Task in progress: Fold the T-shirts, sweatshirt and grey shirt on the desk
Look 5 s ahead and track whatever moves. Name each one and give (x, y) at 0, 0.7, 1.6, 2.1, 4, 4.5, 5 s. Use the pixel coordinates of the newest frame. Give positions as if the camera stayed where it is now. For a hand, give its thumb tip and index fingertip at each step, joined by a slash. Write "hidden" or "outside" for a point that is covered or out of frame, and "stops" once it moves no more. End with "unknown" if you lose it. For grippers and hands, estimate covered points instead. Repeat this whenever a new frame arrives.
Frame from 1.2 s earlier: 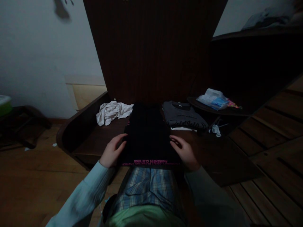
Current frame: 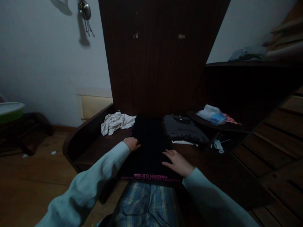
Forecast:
left hand: (140, 146)/(137, 146) (152, 139)/(151, 136) stops
right hand: (162, 164)/(162, 154) (143, 128)/(144, 124) (143, 128)/(143, 125) (143, 128)/(144, 126) (157, 131)/(155, 129) (158, 128)/(162, 122) (159, 130)/(161, 125)

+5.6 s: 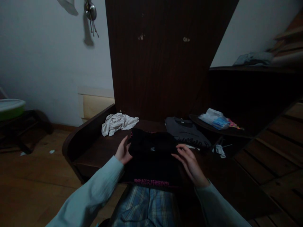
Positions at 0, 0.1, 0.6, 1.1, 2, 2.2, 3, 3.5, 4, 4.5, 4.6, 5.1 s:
black T-shirt with pink lettering: (151, 158) (152, 158) (149, 157) (151, 162) (150, 160) (150, 160) (150, 160) (147, 158) (139, 152) stops
left hand: (130, 135)/(137, 139) (135, 145)/(140, 150) (128, 153)/(127, 150) (130, 166)/(129, 158) (127, 156)/(127, 150) (130, 144)/(129, 144) (130, 139)/(129, 144) (129, 136)/(127, 139) (120, 129)/(120, 133) (122, 130)/(121, 133) (120, 129)/(120, 133) (119, 130)/(119, 134)
right hand: (178, 149)/(177, 148) (178, 159)/(178, 161) (174, 166)/(172, 159) (179, 171)/(179, 168) (177, 163)/(176, 154) (175, 152)/(176, 150) (172, 147)/(175, 149) (167, 144)/(169, 144) (158, 135)/(160, 136) (158, 134)/(160, 133) stops

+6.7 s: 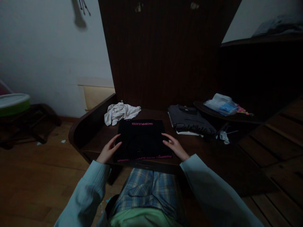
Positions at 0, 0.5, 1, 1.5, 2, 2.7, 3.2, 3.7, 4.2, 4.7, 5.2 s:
black T-shirt with pink lettering: (142, 140) (142, 141) (142, 140) (142, 140) (142, 140) (143, 141) (142, 141) (142, 141) (148, 137) (147, 137) (143, 136)
left hand: (123, 143)/(121, 135) (124, 149)/(124, 145) (121, 159)/(124, 142) (119, 155)/(124, 144) (116, 158)/(124, 146) (119, 158)/(125, 148) (113, 154)/(116, 153) (125, 157)/(126, 163) (150, 177)/(158, 169) (126, 155)/(130, 144) (136, 160)/(141, 152)
right hand: (163, 142)/(161, 135) (165, 142)/(163, 139) (164, 143)/(162, 140) (164, 143)/(162, 140) (164, 143)/(162, 140) (165, 147)/(164, 140) (166, 147)/(169, 142) (166, 143)/(166, 141) (160, 121)/(160, 114) (166, 145)/(168, 136) (167, 138)/(164, 132)

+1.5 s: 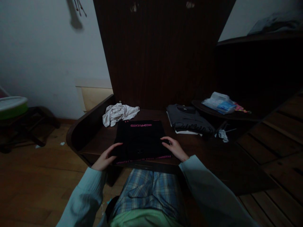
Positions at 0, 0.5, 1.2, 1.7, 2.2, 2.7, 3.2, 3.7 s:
black T-shirt with pink lettering: (141, 141) (141, 141) (142, 141) (141, 141) (141, 142) (146, 137) (146, 137) (142, 137)
left hand: (118, 157)/(123, 145) (115, 159)/(122, 147) (117, 159)/(124, 149) (111, 155)/(115, 154) (124, 158)/(125, 164) (149, 178)/(156, 170) (125, 156)/(129, 145) (135, 161)/(140, 152)
right hand: (163, 143)/(161, 140) (163, 143)/(161, 140) (164, 146)/(163, 140) (165, 147)/(168, 142) (165, 143)/(165, 141) (158, 121)/(159, 114) (165, 145)/(167, 136) (166, 138)/(163, 132)

